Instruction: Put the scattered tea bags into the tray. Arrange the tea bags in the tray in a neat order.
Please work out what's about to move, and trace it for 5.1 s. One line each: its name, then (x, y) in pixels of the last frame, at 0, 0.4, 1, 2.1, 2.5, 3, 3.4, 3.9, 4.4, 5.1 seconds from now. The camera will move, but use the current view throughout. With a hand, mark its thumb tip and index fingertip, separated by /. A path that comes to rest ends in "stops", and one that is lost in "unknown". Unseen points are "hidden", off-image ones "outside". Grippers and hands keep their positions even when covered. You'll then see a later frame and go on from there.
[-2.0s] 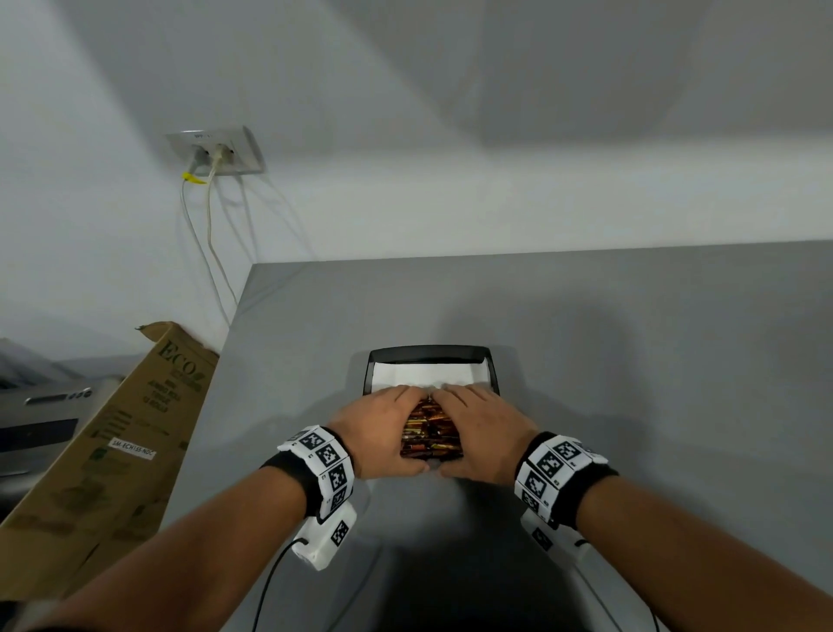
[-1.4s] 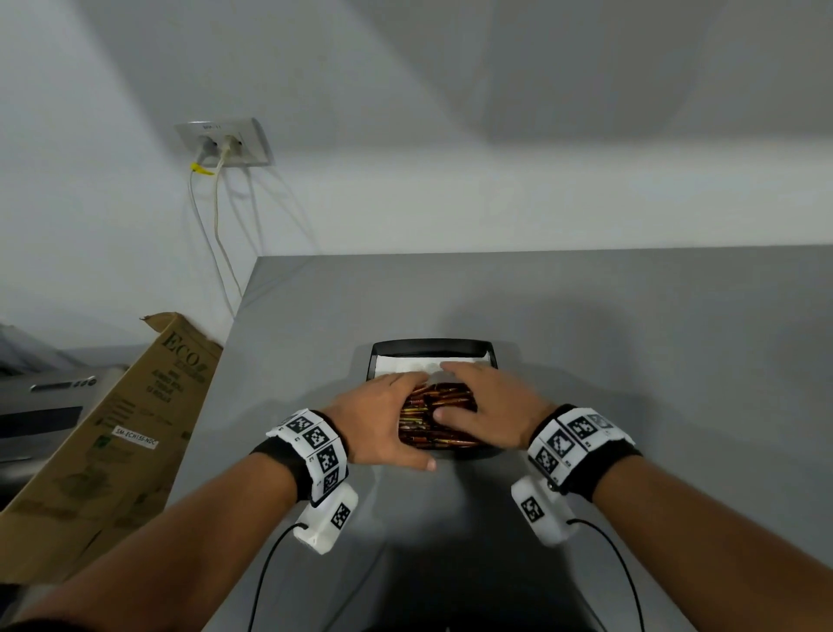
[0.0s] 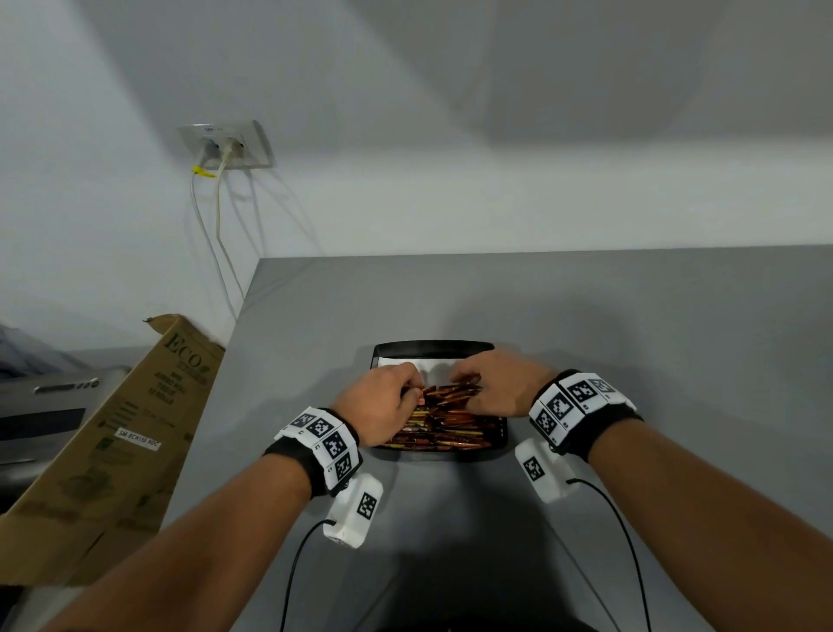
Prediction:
bunch of orange-black tea bags: (449, 391) (445, 388) (460, 350) (434, 386) (433, 372) (425, 365) (421, 375) (434, 355) (440, 343) (435, 365)
left hand: (418, 387)/(420, 390) (417, 387)/(420, 388) (437, 389)/(428, 375) (453, 376)/(465, 357) (450, 366)/(452, 324) (415, 347)/(439, 324) (429, 364)/(442, 329) (435, 348)/(414, 329) (429, 359)/(427, 348) (441, 363)/(435, 334)
right hand: (464, 404)/(449, 382) (457, 401)/(448, 388) (474, 357)/(470, 350) (427, 422)/(414, 325) (431, 394)/(434, 305) (451, 354)/(454, 343) (450, 363)/(451, 339) (454, 347)/(458, 342) (482, 319)/(482, 321) (449, 355)/(437, 345)

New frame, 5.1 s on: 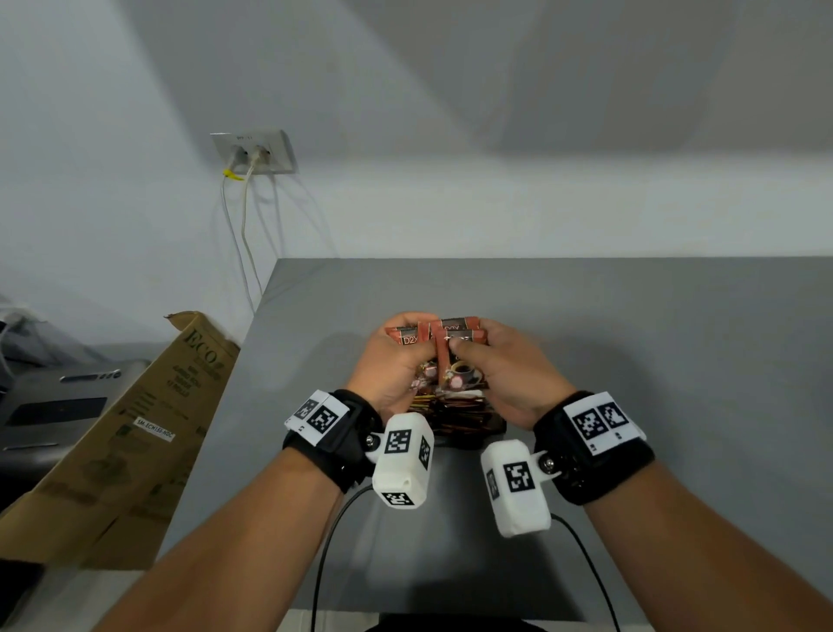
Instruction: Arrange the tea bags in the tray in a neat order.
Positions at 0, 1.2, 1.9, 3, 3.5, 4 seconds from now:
bunch of orange-black tea bags: (440, 349) (451, 344) (439, 346) (429, 371) (427, 348) (374, 348)
left hand: (445, 348)/(441, 321) (430, 343)/(439, 332) (448, 337)/(470, 327) (442, 361)/(450, 329) (449, 351)/(428, 317) (387, 344)/(382, 324)
right hand: (453, 340)/(442, 331) (461, 329)/(445, 327) (439, 334)/(428, 322) (425, 404)/(404, 331) (459, 333)/(453, 330) (493, 334)/(482, 340)

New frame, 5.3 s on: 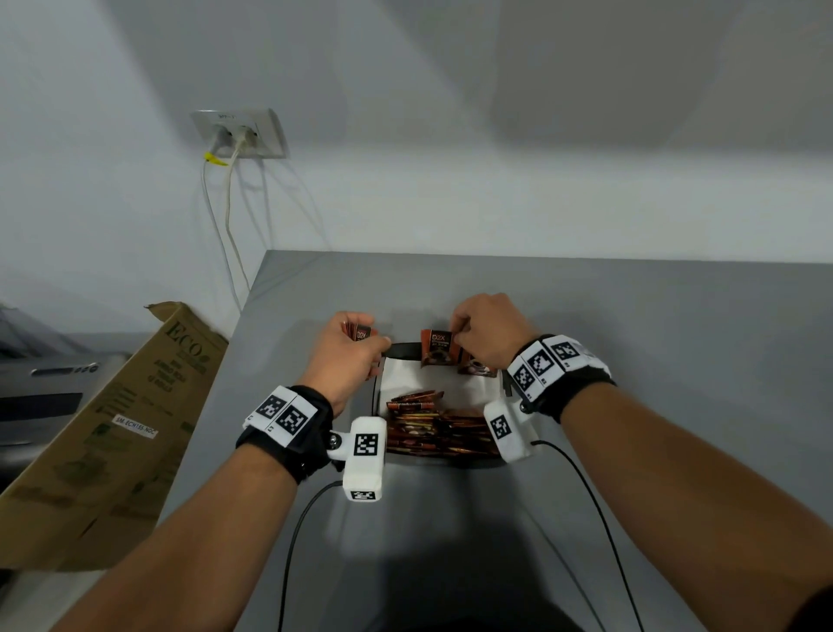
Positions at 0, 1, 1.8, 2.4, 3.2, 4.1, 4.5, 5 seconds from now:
bunch of orange-black tea bags: (361, 337) (398, 351) (324, 336) (335, 340) (349, 343) (375, 344) (372, 349) (410, 345)
left hand: (384, 339)/(373, 321) (415, 361)/(405, 323) (343, 340)/(335, 320) (353, 346)/(347, 328) (363, 354)/(362, 331) (397, 351)/(392, 328) (396, 355)/(391, 335) (438, 368)/(429, 324)
right hand: (463, 331)/(454, 336) (430, 322)/(420, 312) (421, 332)/(410, 339) (432, 325)/(417, 322) (501, 341)/(485, 346) (494, 343)/(483, 349) (497, 345)/(485, 349) (427, 345)/(421, 331)

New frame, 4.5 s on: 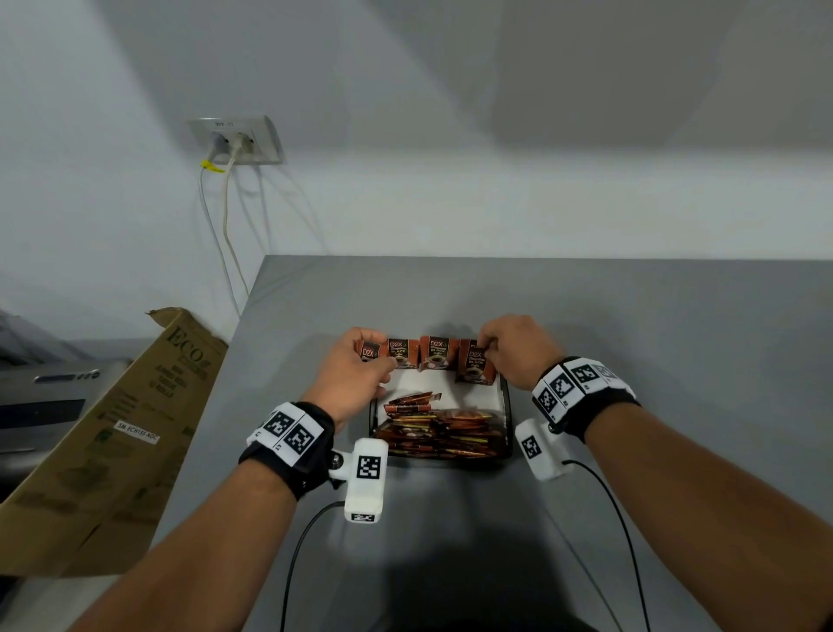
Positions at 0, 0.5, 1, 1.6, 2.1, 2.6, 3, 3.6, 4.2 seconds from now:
bunch of orange-black tea bags: (368, 352) (406, 347) (354, 346) (368, 350) hidden hidden hidden hidden hidden
bunch of orange-black tea bags: (411, 403) (411, 403) (411, 403) (411, 403) (411, 403) (411, 403) (411, 403) (406, 395) (417, 369)
left hand: (393, 358)/(387, 338) (434, 371)/(424, 326) (381, 349)/(375, 332) (381, 359)/(386, 349) (369, 359)/(365, 331) (354, 366)/(356, 344) (395, 398)/(372, 356) (407, 407)/(378, 368) (414, 409)/(380, 370)
right hand: (494, 346)/(482, 350) (422, 348)/(417, 333) (452, 346)/(442, 347) (456, 342)/(450, 343) (414, 333)/(403, 333) (412, 339)/(400, 344) (406, 380)/(407, 372) (413, 397)/(415, 386) (425, 369)/(414, 362)

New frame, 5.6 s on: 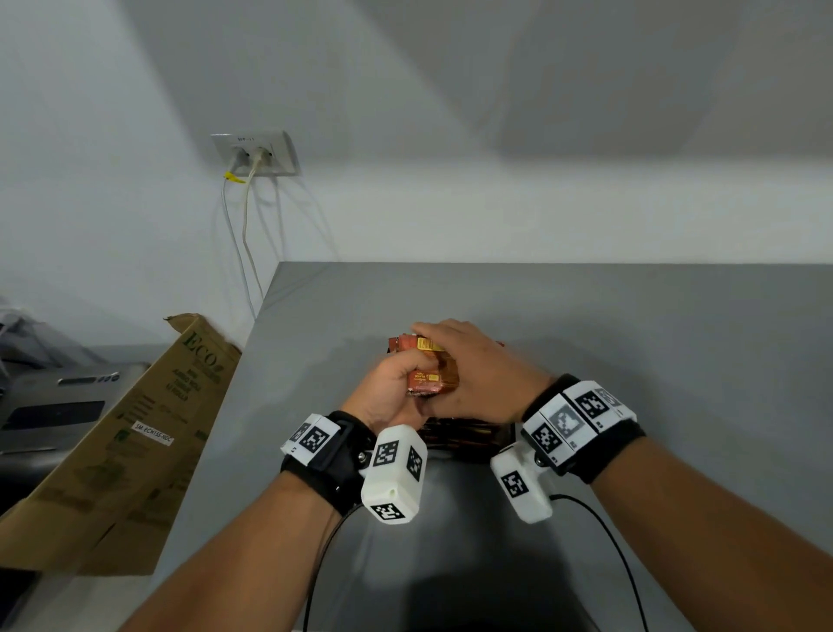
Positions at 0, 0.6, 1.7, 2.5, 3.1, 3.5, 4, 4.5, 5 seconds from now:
bunch of orange-black tea bags: (426, 365) (422, 364) (437, 351) (421, 359) (426, 360) (428, 345) (429, 356) (425, 371) (419, 364)
left hand: (442, 364)/(455, 349) (429, 331)/(439, 343) (424, 359)/(430, 344) (412, 330)/(419, 342) (423, 361)/(422, 328) (428, 370)/(415, 335) (401, 332)/(434, 337) (438, 380)/(451, 356) (441, 375)/(425, 327)
right hand: (420, 405)/(410, 326) (467, 345)/(465, 341) (466, 335)/(453, 328) (456, 344)/(442, 336) (450, 353)/(436, 348) (461, 343)/(450, 335) (437, 355)/(425, 337) (420, 413)/(405, 331) (417, 371)/(418, 319)

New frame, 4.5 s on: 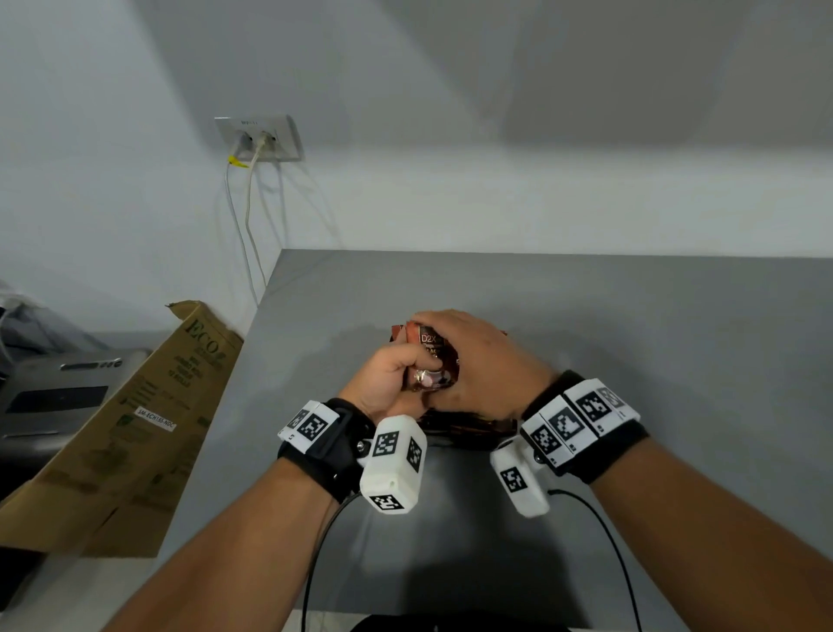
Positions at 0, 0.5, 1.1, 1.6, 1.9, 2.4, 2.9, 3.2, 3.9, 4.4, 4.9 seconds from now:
bunch of orange-black tea bags: (429, 357) (423, 350) (379, 350) (387, 354) (404, 358) (406, 348) (385, 348) (378, 350) (400, 345) (352, 349) (365, 358)
orange-black tea bag: hidden hidden (485, 351) (483, 354) (483, 354) (481, 360) (479, 368) hidden hidden hidden hidden
orange-black tea bag: hidden hidden hidden hidden hidden (429, 349) (441, 351) (445, 350) (445, 363) hidden hidden
left hand: (442, 366)/(456, 343) (445, 362)/(429, 314) (402, 345)/(389, 316) (408, 358)/(402, 331) (422, 378)/(409, 332) (444, 373)/(421, 323) (410, 364)/(401, 330) (398, 360)/(393, 330) (421, 368)/(406, 328) (371, 353)/(365, 331) (373, 359)/(370, 337)
right hand: (423, 398)/(409, 317) (421, 357)/(423, 305) (502, 345)/(493, 342) (498, 349)/(493, 343) (493, 336)/(492, 328) (438, 354)/(432, 341) (454, 336)/(443, 335) (465, 336)/(447, 340) (425, 341)/(415, 334) (430, 339)/(414, 341) (429, 336)/(421, 332)

